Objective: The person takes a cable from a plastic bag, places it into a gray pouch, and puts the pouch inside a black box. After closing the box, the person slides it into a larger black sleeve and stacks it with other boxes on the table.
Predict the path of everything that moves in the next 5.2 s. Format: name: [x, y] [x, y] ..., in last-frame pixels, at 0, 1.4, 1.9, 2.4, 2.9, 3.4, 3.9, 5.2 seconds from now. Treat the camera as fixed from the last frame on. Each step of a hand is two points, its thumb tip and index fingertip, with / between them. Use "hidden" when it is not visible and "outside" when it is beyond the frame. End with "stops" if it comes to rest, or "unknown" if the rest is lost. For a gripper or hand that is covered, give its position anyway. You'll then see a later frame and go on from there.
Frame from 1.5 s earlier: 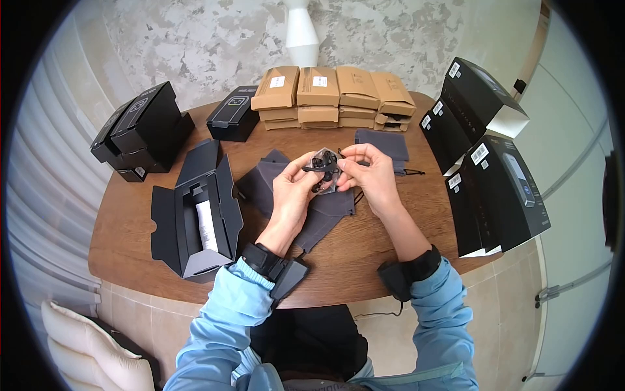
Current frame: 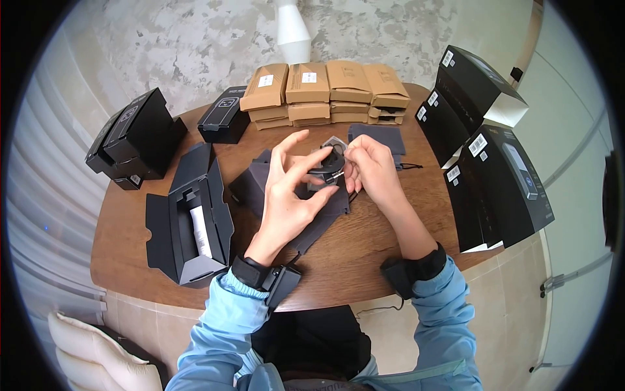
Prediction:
coiled black cable: [329, 164] hidden [311, 190] [323, 164] [318, 176] [317, 209] [314, 217] [311, 194]
clear plastic zip bag: [331, 162] [312, 170] [313, 185] [323, 158] [319, 169] [319, 203] [315, 211] [312, 184]
left hand: [332, 187]/[331, 151] [315, 170]/[322, 175] [309, 167]/[310, 155] [316, 167]/[310, 154] [309, 169]/[309, 154] [308, 169]/[309, 165] [321, 178]/[319, 160] [295, 161]/[300, 157]
right hand: [349, 150]/[348, 160] [321, 175]/[331, 175] [315, 178]/[321, 182] [335, 154]/[330, 161] [336, 153]/[338, 136] [327, 178]/[324, 171] [321, 197]/[314, 190] [335, 168]/[335, 169]

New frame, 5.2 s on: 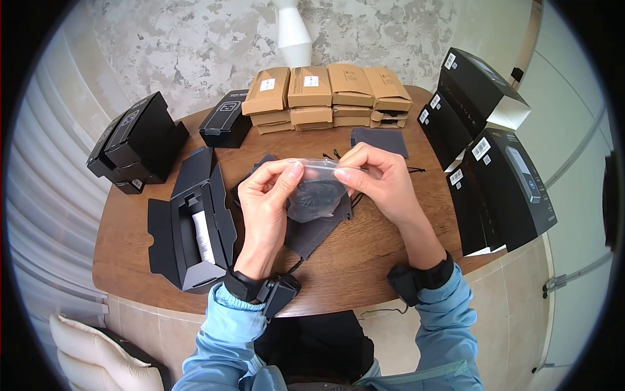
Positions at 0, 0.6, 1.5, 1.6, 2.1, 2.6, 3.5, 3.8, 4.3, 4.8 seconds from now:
coiled black cable: [314, 200] [319, 209] [171, 246] [167, 245] [246, 265] [234, 259] [260, 259] [272, 235] [266, 224] [271, 217]
clear plastic zip bag: [315, 191] [319, 202] [166, 236] [162, 233] [243, 256] [234, 253] [255, 251] [267, 228] [260, 217] [266, 209]
gray drawstring pouch: [318, 193] [318, 193] [318, 193] [318, 193] [315, 187] [333, 137] [317, 181] [315, 183] [307, 185] [295, 227]
left hand: [298, 167]/[303, 164] [324, 182]/[323, 179] [148, 203]/[150, 208] [142, 202]/[144, 206] [221, 240]/[216, 235] [221, 250]/[214, 249] [228, 242]/[224, 228] [247, 241]/[255, 212] [266, 236]/[254, 204] [264, 230]/[263, 226]
right hand: [338, 174]/[338, 175] [330, 187]/[328, 181] [321, 178]/[318, 177] [307, 189]/[311, 186] [328, 180]/[355, 176] [356, 111]/[363, 113] [304, 231]/[307, 227] [306, 217]/[308, 215] [291, 215]/[294, 213] [269, 207]/[274, 206]

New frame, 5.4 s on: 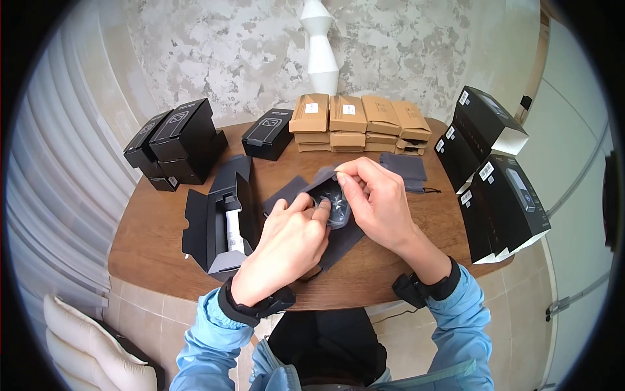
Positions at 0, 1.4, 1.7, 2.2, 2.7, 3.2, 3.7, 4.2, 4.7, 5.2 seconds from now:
gray drawstring pouch: [330, 191] [321, 182] [305, 228] [206, 191] [218, 213] [239, 230] [232, 223] hidden hidden hidden
black box with robot drawing: [227, 227] [227, 227] [227, 227] [227, 227] [220, 233] [223, 230] [227, 229] [224, 226] [234, 236] [220, 251]
left hand: [325, 232]/[328, 204] [332, 231]/[326, 216] [306, 250]/[303, 222] [194, 229]/[200, 215] [200, 245]/[181, 225] [211, 251]/[203, 224] [230, 256]/[223, 228] [240, 265]/[226, 233] [248, 292]/[240, 249] [247, 303]/[239, 262]
right hand: [345, 177]/[345, 175] [354, 151]/[344, 154] [316, 212]/[324, 213] [211, 188]/[218, 167] [213, 189]/[222, 184] [226, 205]/[233, 199] [241, 241]/[251, 240] [242, 223]/[224, 215] [245, 187]/[246, 164] [202, 182]/[218, 133]

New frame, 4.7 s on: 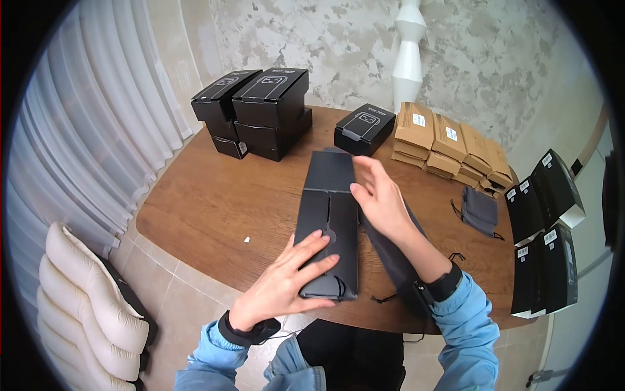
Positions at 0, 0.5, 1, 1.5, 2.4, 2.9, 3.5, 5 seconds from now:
black box with robot drawing: [328, 239] [324, 260] [323, 269] [325, 257] [323, 254] [327, 253] [325, 258] [323, 253]
left hand: [330, 305]/[338, 258] [325, 316]/[335, 273] [335, 311]/[334, 282] [308, 284]/[312, 278] [317, 252]/[320, 245] [327, 249]/[328, 242] [302, 262]/[304, 251] [319, 215]/[315, 195]
right hand: [353, 186]/[357, 161] [348, 180]/[365, 121] [342, 263]/[332, 222] [350, 200]/[354, 194] [352, 204]/[351, 198] [357, 206]/[353, 198] [351, 265]/[339, 224] [339, 306]/[323, 290]

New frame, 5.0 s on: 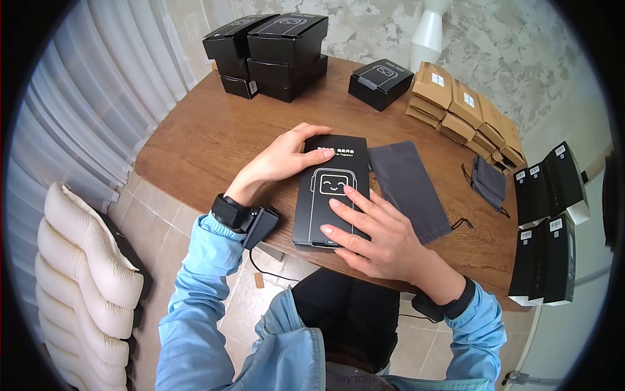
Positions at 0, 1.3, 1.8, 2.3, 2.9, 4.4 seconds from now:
gray drawstring pouch: [488, 183] [488, 183] [488, 183] [488, 183] [488, 183] [421, 228]
black box with robot drawing: [332, 192] [301, 167] [296, 145] [324, 116] [339, 92] [339, 92]
black box with robot drawing: [380, 83] [384, 74] [378, 81] [397, 62] [380, 203] [338, 196]
left hand: [330, 152]/[327, 133] [278, 239]/[281, 167] [285, 212]/[277, 147] [311, 165]/[310, 111] [347, 165]/[352, 134] [399, 292]/[416, 271]
right hand: [344, 252]/[329, 230] [365, 94]/[373, 75] [347, 91]/[353, 83] [393, 47]/[397, 39] [362, 274]/[359, 245] [431, 267]/[429, 244]

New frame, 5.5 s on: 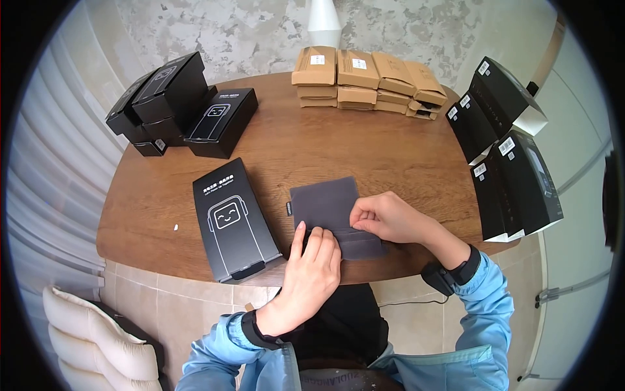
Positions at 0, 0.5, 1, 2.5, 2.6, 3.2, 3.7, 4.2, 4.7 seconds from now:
gray drawstring pouch: [332, 215] [340, 229] [335, 228] [345, 185] [341, 173] [237, 191] [270, 178] [247, 209] hidden
black box with robot drawing: [232, 221] [232, 221] [232, 221] [234, 233] [234, 229] [258, 231] [255, 231] [257, 232] [252, 230]
left hand: [333, 262]/[333, 240] [331, 242]/[331, 229] [329, 249]/[333, 230] [200, 223]/[203, 197] [180, 163]/[177, 134] [233, 215]/[228, 181] [203, 224]/[201, 188] [211, 225]/[198, 187] [229, 218]/[197, 180]
right hand: [356, 230]/[357, 225] [346, 234]/[340, 221] [350, 251]/[347, 234] [354, 215]/[351, 200] [340, 205]/[338, 186] [229, 216]/[230, 193] [263, 194]/[285, 183] [248, 240]/[255, 224] [253, 243]/[227, 192]

